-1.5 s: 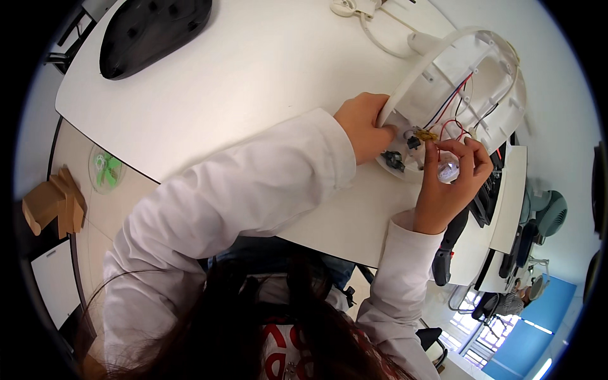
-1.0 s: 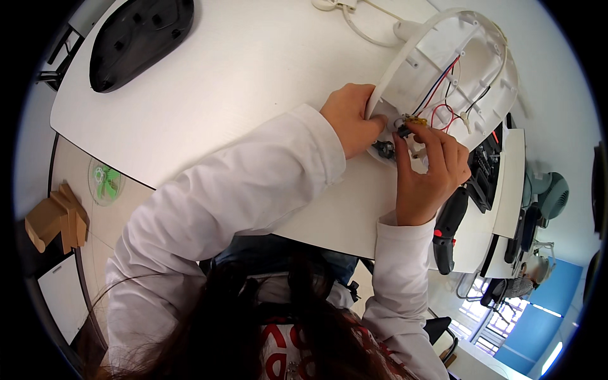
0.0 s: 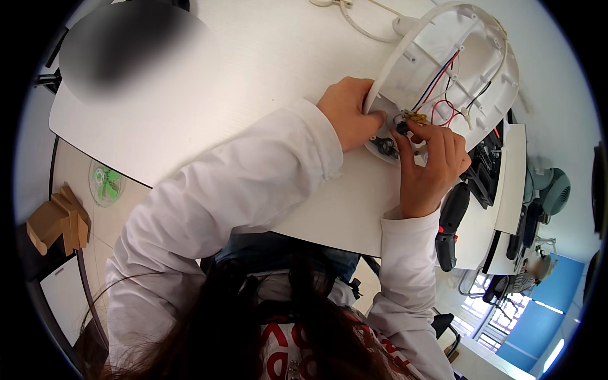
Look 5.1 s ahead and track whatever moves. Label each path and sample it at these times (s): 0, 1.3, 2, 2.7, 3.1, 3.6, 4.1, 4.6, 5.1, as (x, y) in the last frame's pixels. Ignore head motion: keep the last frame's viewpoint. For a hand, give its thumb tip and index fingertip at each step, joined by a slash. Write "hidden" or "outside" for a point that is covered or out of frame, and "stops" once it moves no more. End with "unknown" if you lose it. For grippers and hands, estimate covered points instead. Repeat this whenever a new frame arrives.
white fan base with stand column: (447, 76) (448, 85) stops
small yellow wired switch board: (415, 117) (415, 117) (415, 117) (420, 128) (413, 142) (409, 143) (405, 138) (409, 135) (408, 133)
left hand: (382, 115)/(382, 107) (383, 124)/(387, 111) (388, 127)/(389, 110) (386, 125)/(389, 107) (385, 124)/(387, 109) (388, 124)/(385, 110) (387, 128)/(386, 110) (402, 147)/(398, 119) (399, 141)/(395, 114)
right hand: (397, 135)/(412, 129) (395, 136)/(414, 132) (400, 142)/(416, 136) (428, 137)/(435, 132) (419, 151)/(426, 145) (417, 151)/(423, 145) (416, 145)/(420, 140) (416, 145)/(421, 138) (420, 152)/(430, 142)

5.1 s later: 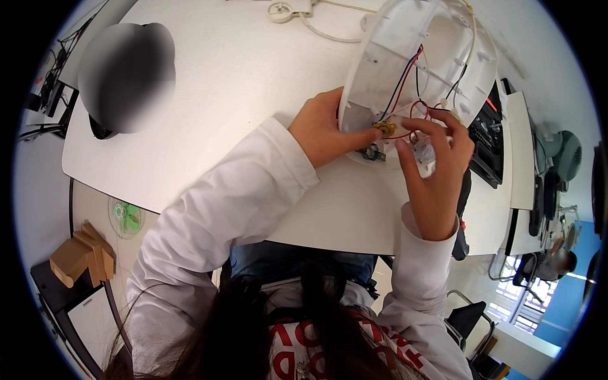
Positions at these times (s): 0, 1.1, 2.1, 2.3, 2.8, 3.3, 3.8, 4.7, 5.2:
white fan base with stand column: (419, 71) (418, 71) (419, 72) (420, 73) (421, 71) (418, 71) (422, 73) (428, 91) (438, 97)
small yellow wired switch board: (385, 127) (384, 130) hidden hidden (396, 125) (395, 122) (385, 133) (408, 151) (408, 152)
dark gray switch cover bracket: (372, 152) (392, 166) (387, 131) (388, 133) (386, 128) (386, 127) (398, 129) (445, 140) (471, 176)
left hand: (377, 137)/(372, 111) (376, 137)/(371, 111) (377, 139)/(372, 113) (377, 139)/(373, 113) (373, 139)/(374, 108) (372, 139)/(373, 106) (376, 140)/(376, 113) (392, 160)/(395, 137) (405, 156)/(408, 123)
right hand: (402, 144)/(410, 132) (404, 171)/(399, 165) (399, 140)/(401, 126) (400, 144)/(400, 129) (397, 140)/(402, 125) (398, 138)/(402, 124) (413, 139)/(402, 126) (456, 144)/(440, 132) (481, 166)/(467, 158)

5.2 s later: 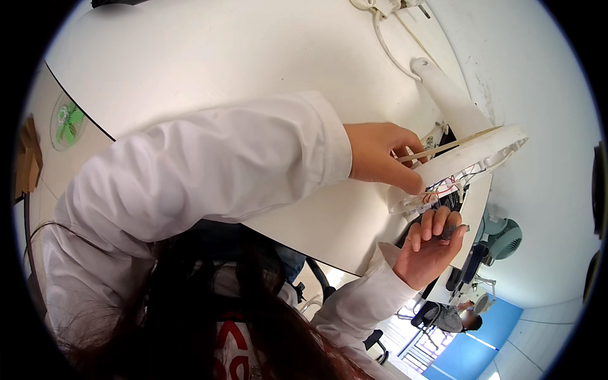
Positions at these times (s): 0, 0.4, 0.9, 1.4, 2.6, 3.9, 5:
small yellow wired switch board: (415, 191) (417, 193) (419, 195) (413, 200) (420, 211) (401, 183) (398, 191)
dark gray switch cover bracket: (447, 231) (436, 220) (431, 221) (438, 214) (440, 224) (430, 218) (411, 217)
left hand: (417, 195)/(416, 163) (395, 199)/(400, 171) (393, 198)/(395, 171) (388, 195)/(398, 170) (383, 189)/(397, 171) (383, 187)/(404, 167) (382, 193)/(400, 171)
right hand: (462, 227)/(451, 216) (427, 207)/(435, 198) (416, 201)/(430, 191) (418, 203)/(422, 197) (423, 217)/(429, 210) (418, 192)/(429, 192) (391, 199)/(407, 196)

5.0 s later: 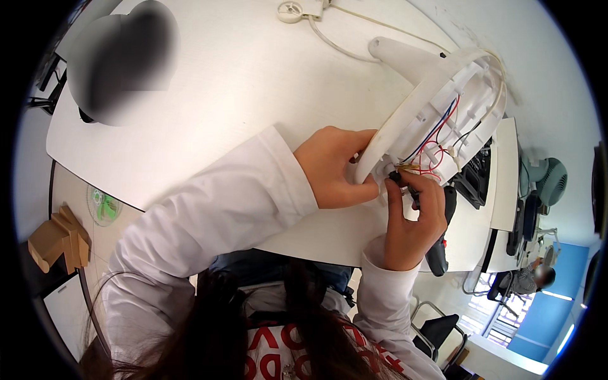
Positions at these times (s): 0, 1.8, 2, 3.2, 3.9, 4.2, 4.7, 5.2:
white fan base with stand column: (435, 116) (446, 137) (445, 138) (443, 135) (434, 136) (436, 134) (435, 132) (444, 131)
small black switch rotor: (395, 177) (415, 185) (414, 187) (416, 189) (411, 187) (407, 186) (403, 181) (412, 182)
dark gray switch cover bracket: (415, 197) hidden (417, 210) hidden hidden hidden hidden hidden
left hand: (370, 183)/(385, 154) (398, 167)/(408, 169) (398, 169)/(410, 173) (395, 170)/(409, 166) (387, 166)/(392, 173) unknown
right hand: (390, 185)/(402, 177) (402, 196)/(416, 184) (404, 202)/(415, 186) (400, 198)/(420, 195) (395, 192)/(413, 187) (391, 193)/(410, 186) (390, 188)/(407, 178) (399, 190)/(415, 180)

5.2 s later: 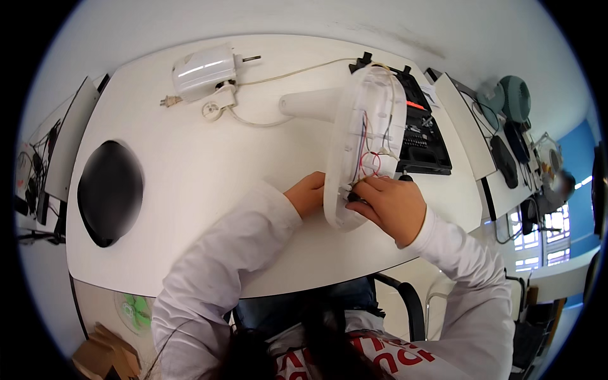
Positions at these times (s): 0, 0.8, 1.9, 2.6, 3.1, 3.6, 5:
white fan base with stand column: (364, 141) (370, 143) (387, 143) (384, 137) (377, 136) (333, 145) (314, 188)
cream power cord: (309, 68) (309, 68) (313, 121) (286, 159) stops
right hand: (352, 206)/(361, 192) (357, 201)/(365, 192) (396, 165)/(391, 143) (402, 169)/(399, 146) (398, 166)/(397, 142) (330, 174)/(324, 153) (331, 235)/(325, 209)

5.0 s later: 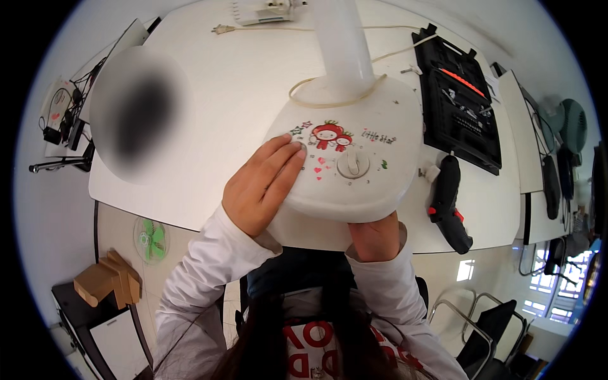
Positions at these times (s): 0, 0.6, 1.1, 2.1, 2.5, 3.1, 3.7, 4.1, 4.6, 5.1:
white fan base with stand column: (347, 138) (344, 139) (346, 141) (344, 128) (334, 125) (331, 122) (330, 120) (328, 120) (325, 122) (331, 119)
dark gray switch cover bracket: hidden hidden hidden (472, 176) (381, 147) (394, 137) (381, 130) (372, 136) (377, 139) (374, 121)
white control knob: (430, 172) (430, 172) (430, 172) (438, 154) (341, 146) (352, 138) (345, 145) (342, 149) (347, 150) (339, 130)
left hand: (285, 177)/(299, 150) (289, 175)/(304, 150) (294, 179)/(310, 152) (299, 189)/(328, 172) (305, 191)/(272, 134) (309, 165)/(312, 151) (319, 169)/(317, 155) (324, 171)/(322, 158) (329, 173)/(325, 160) (328, 168)/(323, 155)
right hand: (355, 195)/(356, 166) (351, 196)/(350, 176) (371, 198)/(353, 192) (435, 174)/(440, 140) (353, 160)/(336, 130) (366, 152)/(346, 124) (356, 146)/(346, 132) (356, 149)/(342, 140) (367, 150)/(347, 141) (359, 125)/(349, 114)

